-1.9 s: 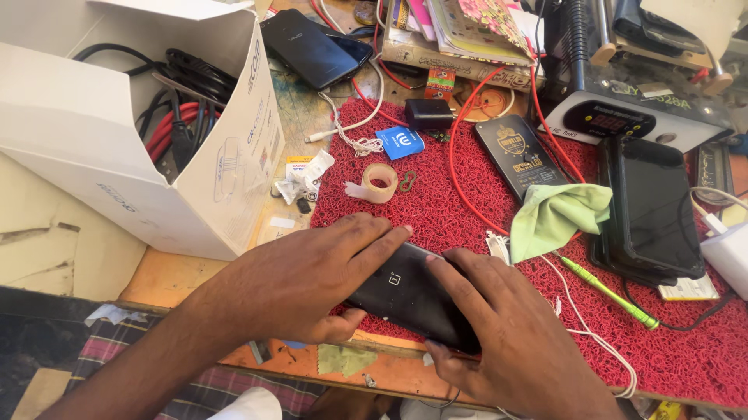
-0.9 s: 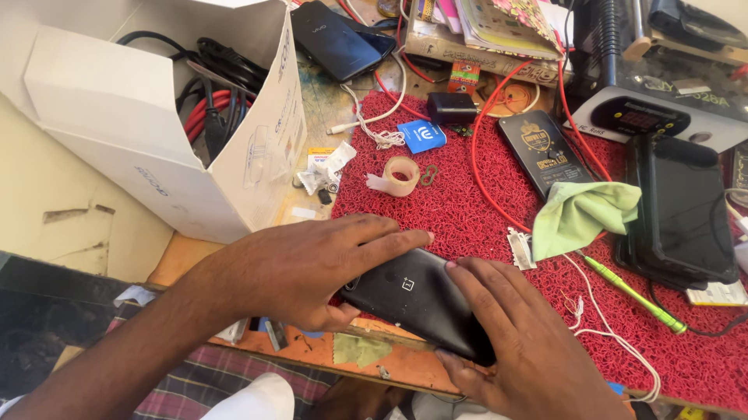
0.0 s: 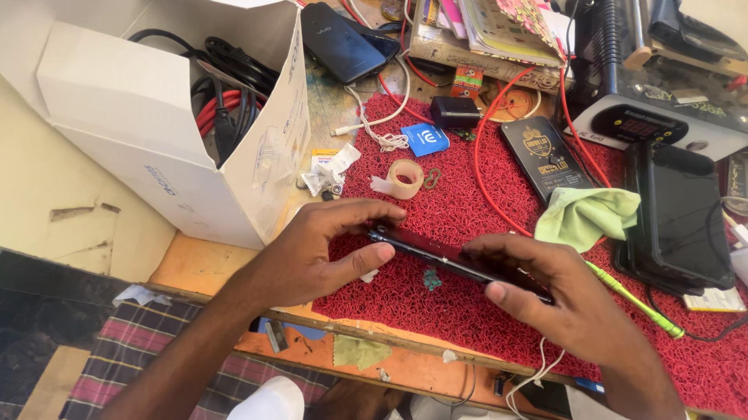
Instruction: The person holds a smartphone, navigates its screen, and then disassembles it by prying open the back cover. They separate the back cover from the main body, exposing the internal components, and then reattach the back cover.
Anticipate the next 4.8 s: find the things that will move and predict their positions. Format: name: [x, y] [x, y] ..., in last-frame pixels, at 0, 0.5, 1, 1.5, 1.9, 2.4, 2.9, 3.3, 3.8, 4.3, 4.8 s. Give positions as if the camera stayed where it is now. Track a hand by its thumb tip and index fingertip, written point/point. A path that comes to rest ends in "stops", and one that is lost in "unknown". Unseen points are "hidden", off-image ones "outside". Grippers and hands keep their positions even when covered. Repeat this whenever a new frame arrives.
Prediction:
smartphone main body: [456, 267] [453, 258] [448, 257] [445, 254] [453, 241] [459, 230] [452, 247] [413, 238] [399, 233] [437, 254] [437, 248]
dark phone back cover: [453, 254] [456, 243] [450, 242] [447, 238] hidden hidden hidden hidden hidden hidden hidden
left hand: [390, 254]/[401, 217] [390, 229]/[404, 222] [399, 223]/[411, 225] [357, 184]/[390, 196] [373, 247]/[389, 181] [368, 248]/[380, 172] [391, 223]/[401, 195] [397, 227]/[403, 196] [398, 232]/[405, 206] [402, 226]/[409, 200] [405, 219]/[413, 190]
right hand: [489, 291]/[469, 254] [497, 272]/[482, 250] [506, 266]/[483, 249] [508, 262]/[488, 247] [522, 236]/[499, 232] [535, 219]/[513, 225] [505, 254]/[492, 234] [403, 233]/[395, 187] [410, 239]/[395, 189] [416, 223]/[397, 182] [429, 212]/[412, 193]

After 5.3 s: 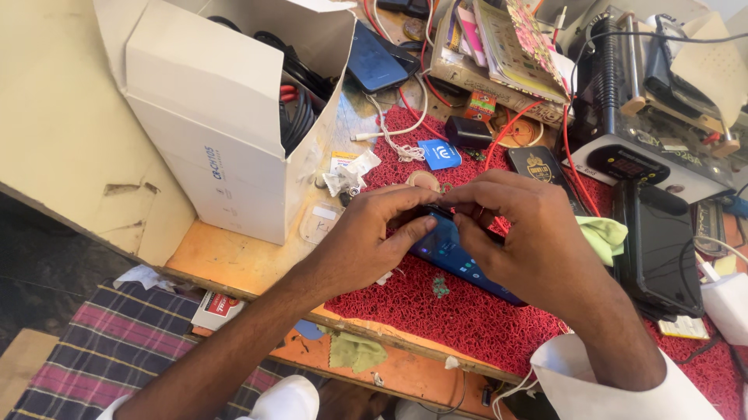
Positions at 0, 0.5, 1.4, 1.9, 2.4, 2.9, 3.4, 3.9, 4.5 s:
smartphone main body: [458, 257] [472, 254] [471, 238] [472, 234] [475, 240] [479, 246] [475, 245] [469, 244] [467, 240]
left hand: [433, 225]/[439, 201] [432, 222]/[444, 204] [424, 180]/[500, 191] [423, 171]/[511, 182] [424, 179]/[509, 188] [429, 179]/[510, 182] [426, 183]/[509, 191] [419, 185]/[504, 191] [420, 180]/[499, 184]
right hand: [462, 226]/[449, 201] [486, 262]/[491, 212] [508, 256]/[481, 229] [493, 327]/[482, 243] [501, 318]/[520, 268] [459, 377]/[483, 333] [458, 380]/[479, 331] [424, 347]/[512, 297] [444, 362]/[484, 323]

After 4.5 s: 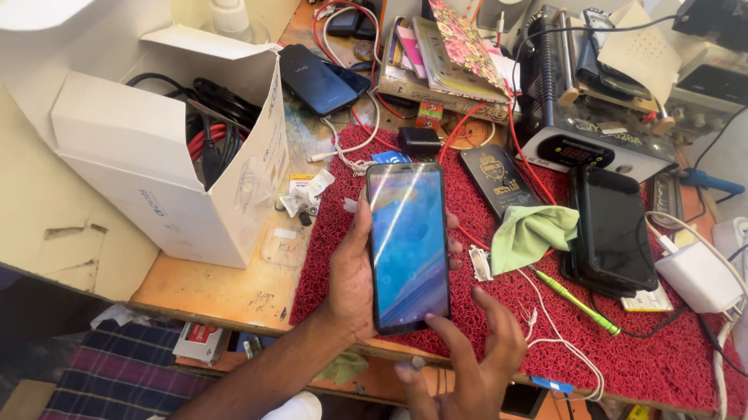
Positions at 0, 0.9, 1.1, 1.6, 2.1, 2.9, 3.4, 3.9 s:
smartphone main body: [408, 247] [412, 251] [413, 253] [439, 253] [464, 264] [468, 297] [493, 311] [484, 321]
dark phone back cover: hidden hidden hidden [425, 253] [443, 248] [461, 253] [490, 289] [485, 289]
left hand: [355, 198]/[434, 192] [358, 210]/[434, 203] [360, 213]/[432, 203] [429, 229]/[431, 190] [457, 254]/[442, 196] [492, 270]/[469, 239] [493, 321]/[480, 260] [494, 320]/[487, 258]
right hand: [401, 363]/[438, 322] [381, 334]/[470, 272] [387, 335]/[469, 272] [449, 334]/[474, 271] [480, 338]/[466, 290] [468, 319]/[441, 320] [445, 346]/[433, 359] [498, 334]/[503, 312]

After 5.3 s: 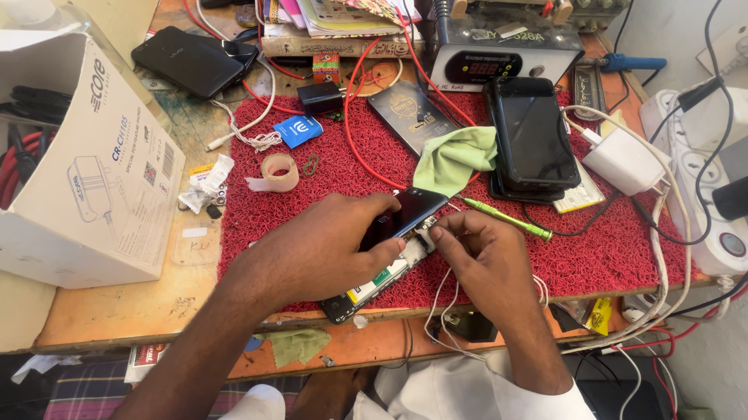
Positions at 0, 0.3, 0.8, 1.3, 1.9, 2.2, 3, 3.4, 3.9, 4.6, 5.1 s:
dark phone back cover: [386, 226] [385, 220] [383, 216] [375, 212] [377, 211] [379, 211] [382, 211] [380, 218] [383, 217] stops
left hand: [398, 249]/[397, 217] [399, 238]/[396, 216] [395, 233]/[395, 214] [392, 225]/[389, 217] [390, 221]/[386, 212] [395, 219]/[387, 212] [393, 223]/[388, 208] [395, 230]/[386, 218] [400, 229]/[389, 216] stops
right hand: [437, 233]/[433, 233] [437, 228]/[434, 231] [421, 226]/[422, 213] [452, 283]/[423, 251] [447, 277]/[417, 252] [444, 274]/[418, 249] [449, 270]/[421, 246] [444, 281]/[421, 251] [446, 276]/[420, 249] [452, 277]/[427, 249] [453, 278]/[427, 249]

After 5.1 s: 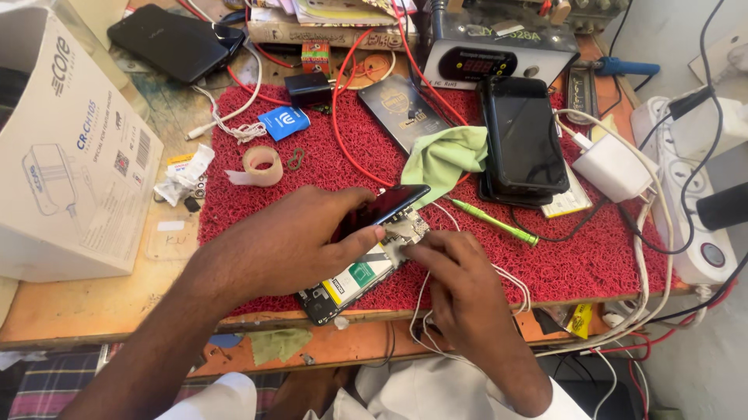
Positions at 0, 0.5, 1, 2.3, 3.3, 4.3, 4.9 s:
smartphone main body: [365, 266] [361, 263] [353, 266] [354, 267] [359, 265] [354, 253] [352, 242]
dark phone back cover: [367, 215] [356, 211] [346, 213] [344, 223] [344, 229] [330, 194] [321, 161]
left hand: [381, 236]/[372, 219] [377, 227]/[370, 211] [375, 229]/[363, 213] [320, 268]/[329, 219] [333, 262]/[333, 220] [317, 208]/[308, 222] [299, 192]/[306, 189]
right hand: [434, 280]/[408, 251] [440, 272]/[412, 249] [424, 275]/[402, 249] [408, 240]/[383, 213] [436, 234]/[417, 209] [405, 265]/[401, 248] [403, 246]/[398, 229]

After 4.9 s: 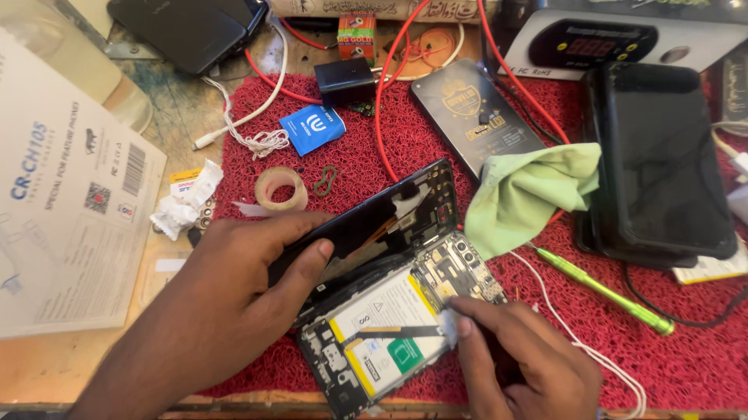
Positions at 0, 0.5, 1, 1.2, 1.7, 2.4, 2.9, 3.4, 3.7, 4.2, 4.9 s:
smartphone main body: [400, 323] [398, 312] [400, 315] [399, 323] [400, 328] [432, 341] [393, 338] [108, 324] [71, 358] [61, 371] [86, 374]
dark phone back cover: [365, 237] [369, 224] [362, 228] [347, 235] [314, 262] [270, 311] [270, 311] [310, 287] [285, 272] [290, 276] [355, 301]
left hand: [332, 248]/[343, 236] [325, 247]/[330, 247] [320, 243]/[331, 234] [311, 240]/[318, 221] [286, 231]/[284, 192] [383, 416]/[383, 349] [186, 317]/[353, 285] outside/[156, 238] outside/[133, 255] outside/[129, 260] outside/[148, 259]
right hand: [466, 318]/[461, 294] [466, 319]/[461, 294] [468, 318]/[463, 293] [474, 326]/[473, 304] [616, 367]/[583, 322] [404, 402]/[367, 383] outside [292, 295]/[332, 267] [288, 326]/[294, 268] [280, 346]/[289, 321] [411, 393]/[389, 336]

